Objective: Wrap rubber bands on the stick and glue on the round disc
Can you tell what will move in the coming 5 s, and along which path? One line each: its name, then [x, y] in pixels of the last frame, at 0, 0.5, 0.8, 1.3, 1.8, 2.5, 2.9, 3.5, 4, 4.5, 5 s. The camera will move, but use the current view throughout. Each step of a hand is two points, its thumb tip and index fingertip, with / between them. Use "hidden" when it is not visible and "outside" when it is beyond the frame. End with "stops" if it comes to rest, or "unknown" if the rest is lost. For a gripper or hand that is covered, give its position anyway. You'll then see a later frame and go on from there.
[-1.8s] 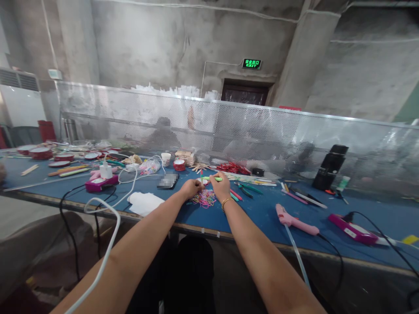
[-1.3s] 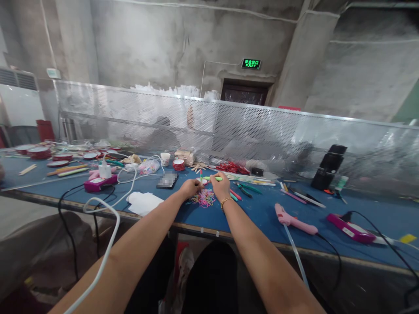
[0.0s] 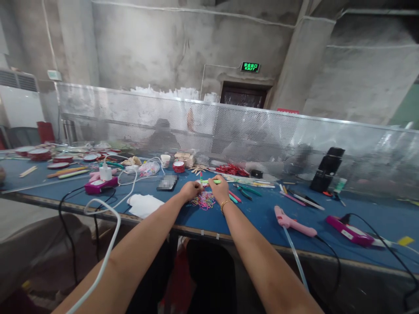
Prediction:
light green marker: [213, 181] [214, 181] [214, 181] [217, 179] [216, 180] [222, 179] [215, 179] [217, 182] [211, 182] [214, 184] [209, 187]
left hand: [203, 189]/[200, 193] [203, 189]/[202, 192] [203, 189]/[201, 192] [204, 188]/[200, 193] [203, 186]/[202, 190] [209, 188]/[209, 193] [205, 190]/[206, 193] [201, 190]/[201, 193] stops
right hand: [211, 179]/[212, 183] [212, 179]/[212, 183] [211, 179]/[212, 182] [215, 177]/[215, 180] [212, 175]/[210, 177] [219, 176]/[217, 178] [214, 178]/[212, 177] [214, 182]/[212, 177] [208, 184]/[208, 179] [212, 183]/[211, 183] [207, 186]/[207, 188]

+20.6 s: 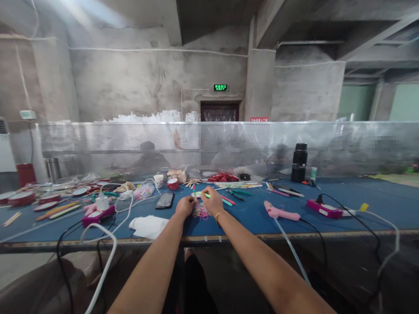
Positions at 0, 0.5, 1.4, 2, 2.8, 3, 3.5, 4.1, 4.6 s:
light green marker: [206, 195] [218, 182] [219, 196] stops
right hand: [203, 193]/[203, 195] [220, 183]/[216, 181] [225, 197]/[225, 198] [223, 196]/[223, 198] [217, 202]/[220, 201] [217, 203]/[220, 201] [218, 203]/[220, 202] [220, 194]/[220, 194] [221, 181]/[222, 183]

